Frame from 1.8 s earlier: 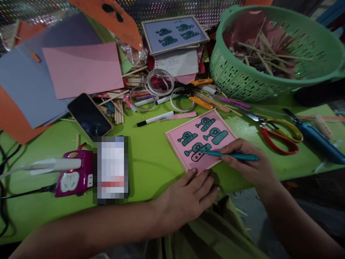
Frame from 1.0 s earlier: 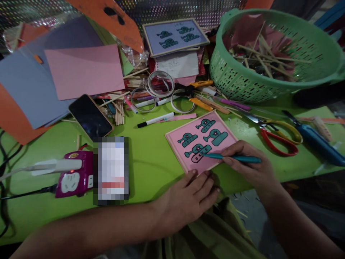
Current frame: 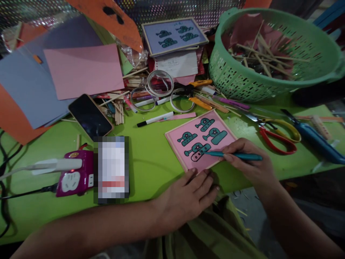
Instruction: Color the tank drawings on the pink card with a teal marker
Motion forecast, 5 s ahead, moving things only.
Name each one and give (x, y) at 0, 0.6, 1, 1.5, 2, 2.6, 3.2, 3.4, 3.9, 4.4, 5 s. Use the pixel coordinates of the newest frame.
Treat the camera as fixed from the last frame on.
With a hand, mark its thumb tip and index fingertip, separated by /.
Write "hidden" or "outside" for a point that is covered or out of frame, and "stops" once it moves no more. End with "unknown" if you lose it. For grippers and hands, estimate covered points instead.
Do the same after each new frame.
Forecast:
teal marker: (233, 155) (233, 155) (231, 156) (257, 146) (263, 147) (251, 152) (232, 155) stops
left hand: (205, 198)/(217, 188) (205, 198)/(217, 188) (205, 198)/(217, 188) (207, 188)/(216, 175) (172, 137)/(173, 132) (167, 146)/(168, 133) (180, 173)/(179, 153) (180, 174)/(182, 155) stops
right hand: (222, 154)/(225, 155) (221, 155)/(224, 155) (219, 157)/(222, 156) (248, 142)/(245, 141) (260, 145)/(255, 142) (248, 152)/(240, 147) (224, 156)/(227, 154) (222, 157)/(225, 155) (222, 157)/(225, 156) (219, 157)/(222, 155) (220, 157)/(222, 155)

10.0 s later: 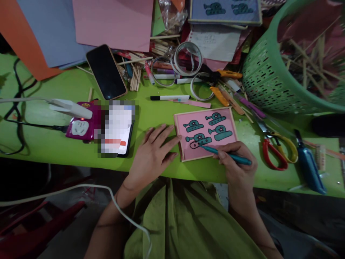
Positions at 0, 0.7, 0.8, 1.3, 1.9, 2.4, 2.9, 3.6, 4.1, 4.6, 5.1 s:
teal marker: (226, 155) (225, 153) (225, 152) (222, 152) (224, 152) (219, 154) stops
right hand: (215, 152)/(220, 152) (216, 150)/(219, 150) (216, 150)/(219, 150) (212, 151)/(216, 150) (214, 150)/(217, 149) (208, 154)/(211, 151) (208, 153)/(211, 151) (207, 154)/(209, 151) stops

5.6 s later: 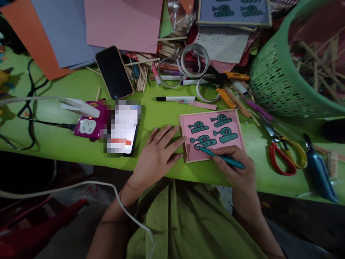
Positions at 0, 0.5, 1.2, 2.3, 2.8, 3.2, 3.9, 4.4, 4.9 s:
teal marker: (222, 157) (223, 158) (223, 159) (225, 159) (228, 159) (230, 159) (232, 158) stops
right hand: (212, 157)/(213, 154) (212, 157)/(213, 155) (212, 158)/(214, 156) (213, 158)/(216, 156) (217, 157)/(220, 157) (218, 155)/(222, 156) (220, 154)/(223, 154) (220, 154)/(223, 154) (218, 153)/(221, 153)

